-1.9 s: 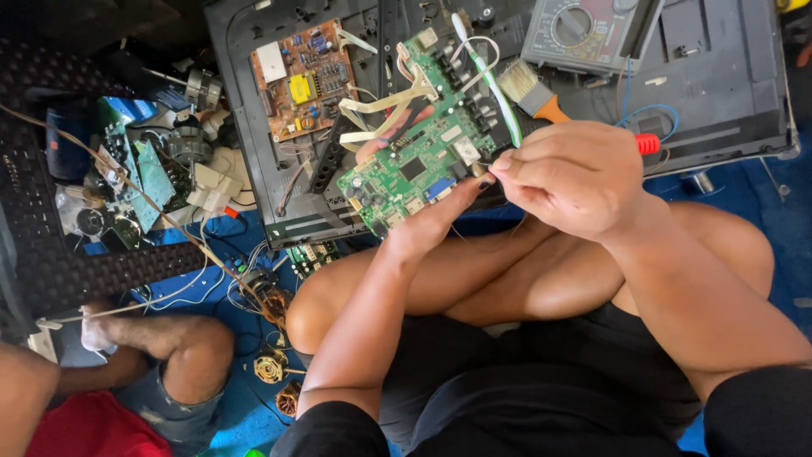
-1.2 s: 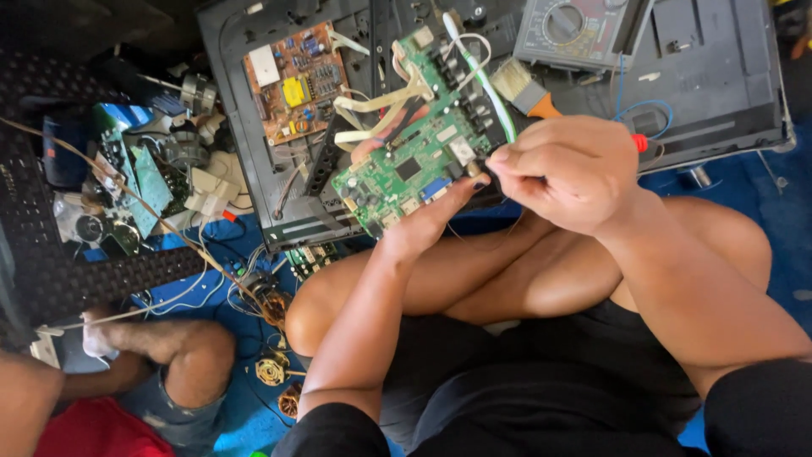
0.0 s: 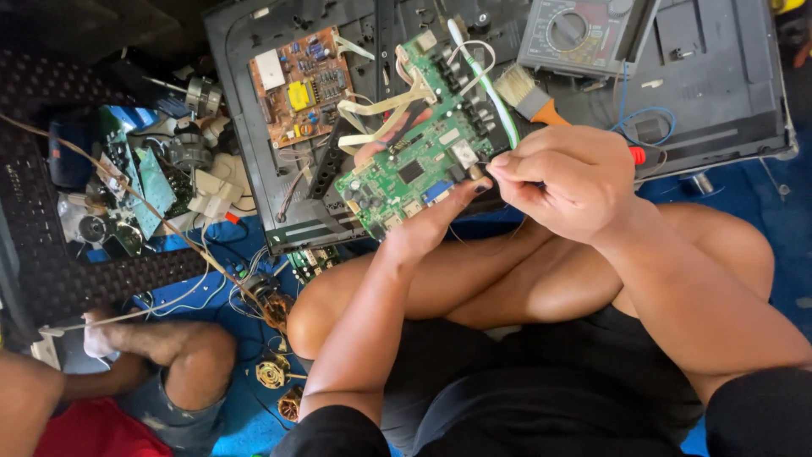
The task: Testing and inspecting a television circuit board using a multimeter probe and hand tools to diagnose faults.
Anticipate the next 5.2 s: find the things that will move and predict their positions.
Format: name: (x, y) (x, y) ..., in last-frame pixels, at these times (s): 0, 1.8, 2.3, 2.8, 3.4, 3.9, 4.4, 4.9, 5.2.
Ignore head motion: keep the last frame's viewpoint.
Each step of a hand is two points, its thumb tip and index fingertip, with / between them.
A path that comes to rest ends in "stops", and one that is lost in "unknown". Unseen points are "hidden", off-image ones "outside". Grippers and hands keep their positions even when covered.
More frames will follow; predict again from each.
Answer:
left hand: (475, 190)/(485, 168) (436, 180)/(463, 164) (445, 186)/(470, 167) (432, 175)/(462, 164) (486, 193)/(484, 165) (494, 194)/(481, 162) (485, 191)/(474, 171) (486, 191)/(478, 174) (448, 181)/(475, 166)

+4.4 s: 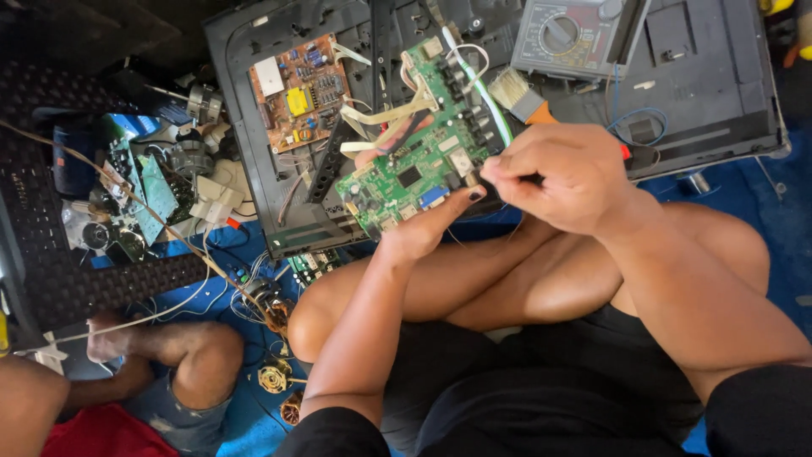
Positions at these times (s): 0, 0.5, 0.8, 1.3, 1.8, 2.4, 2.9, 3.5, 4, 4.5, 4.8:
left hand: (484, 194)/(473, 175) (485, 194)/(477, 178) (448, 184)/(474, 169) (473, 197)/(473, 180) (488, 201)/(478, 179) (493, 214)/(486, 189) (483, 210)/(484, 190) (495, 212)/(477, 180) (492, 208)/(477, 182) (457, 191)/(477, 181) (439, 179)/(469, 176)

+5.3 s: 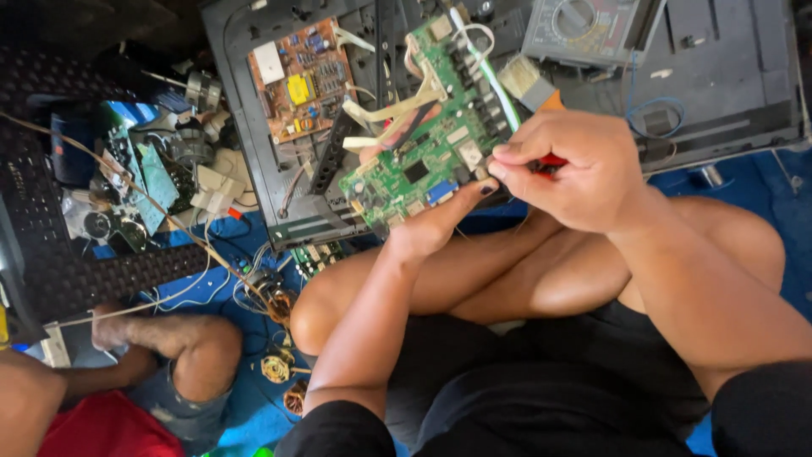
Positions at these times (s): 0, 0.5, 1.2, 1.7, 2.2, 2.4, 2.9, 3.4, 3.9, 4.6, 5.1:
left hand: (484, 189)/(484, 160) (514, 188)/(489, 163) (491, 175)/(491, 165) (504, 199)/(483, 166) (496, 193)/(484, 167) (498, 197)/(481, 167) (496, 195)/(480, 170) (480, 192)/(464, 153) (480, 197)/(480, 175) (483, 196)/(473, 167) (481, 196)/(412, 126)
right hand: (497, 157)/(509, 160) (492, 163)/(504, 162) (497, 161)/(508, 165) (496, 160)/(507, 165) (499, 161)/(510, 165) (499, 160)/(509, 164) (495, 164)/(507, 167) (497, 159)/(511, 167) (500, 173)/(510, 168) stops

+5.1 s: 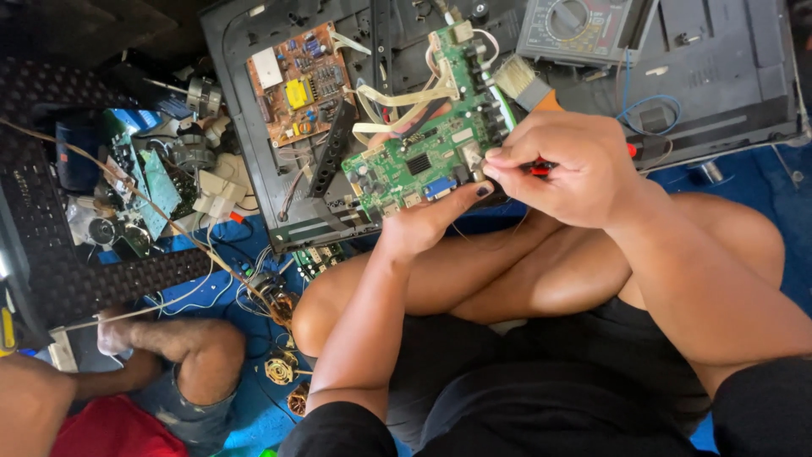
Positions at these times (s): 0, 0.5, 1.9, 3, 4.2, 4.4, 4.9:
left hand: (478, 193)/(407, 124) (479, 191)/(408, 120) (479, 190)/(411, 123) (480, 184)/(427, 116) (474, 188)/(398, 123) (473, 191)/(469, 167) (475, 195)/(471, 164)

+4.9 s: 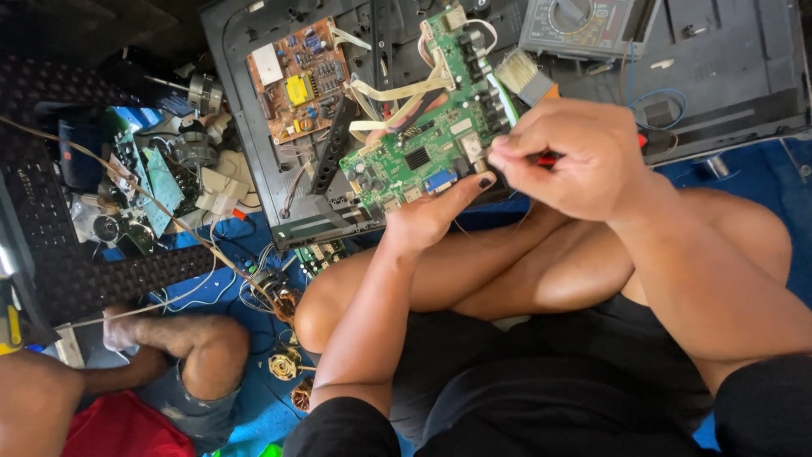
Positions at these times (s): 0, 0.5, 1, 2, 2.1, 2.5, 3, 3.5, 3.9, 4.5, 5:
thin brown wire: (507, 226) (507, 228) (509, 227) (510, 228) (509, 228) (512, 231) (487, 240) (470, 242) (472, 246) (474, 243) (479, 246)
left hand: (476, 191)/(472, 159) (479, 185)/(433, 136) (456, 176)/(477, 159) (455, 179)/(464, 153) (487, 180)/(421, 108) (491, 180)/(425, 108) (486, 190)/(426, 118) (477, 197)/(415, 123) (476, 198)/(419, 121) (485, 188)/(432, 116) (477, 184)/(420, 112)
right hand: (496, 158)/(508, 157) (497, 157)/(507, 156) (499, 158)/(509, 153) (500, 156)/(512, 155) (501, 157)/(511, 154) (502, 160)/(515, 160) (501, 160)/(509, 164) (496, 172)/(506, 172) (492, 171)/(503, 175) (494, 164)/(505, 169) (490, 160)/(500, 162)

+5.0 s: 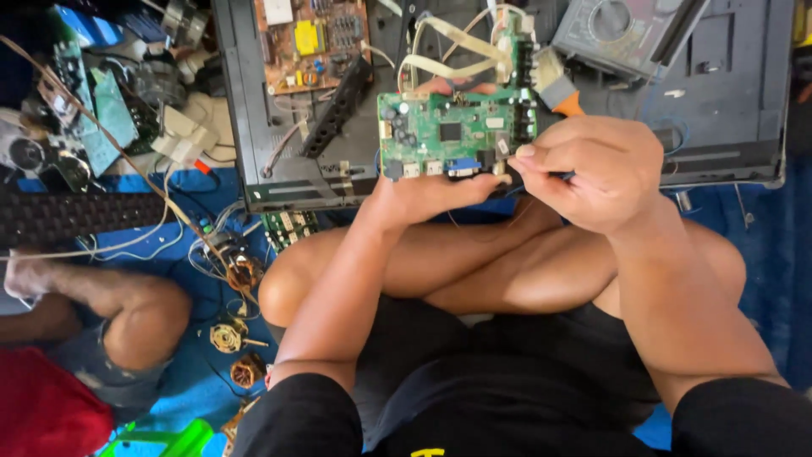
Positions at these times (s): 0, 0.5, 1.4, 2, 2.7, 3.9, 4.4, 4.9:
green TV circuit board: (459, 124) (469, 126) (470, 126) (464, 124) (460, 121) (444, 114) (430, 122) (436, 125)
thin brown wire: (490, 239) (500, 226) (499, 229) (517, 230) (522, 224) (523, 223) (527, 224) (531, 225)
left hand: (495, 178)/(458, 90) (496, 180)/(464, 86) (494, 184)/(468, 82) (496, 181)/(459, 81) (496, 178)/(447, 78) (498, 165)/(431, 77) (464, 159)/(474, 136) (478, 167)/(479, 143)
right hand: (518, 155)/(532, 158) (520, 153)/(539, 167) (519, 158)/(545, 175) (526, 159)/(549, 172) (533, 158)/(552, 160) (548, 135)/(559, 139) (534, 138)/(546, 143) (539, 138)/(549, 144)

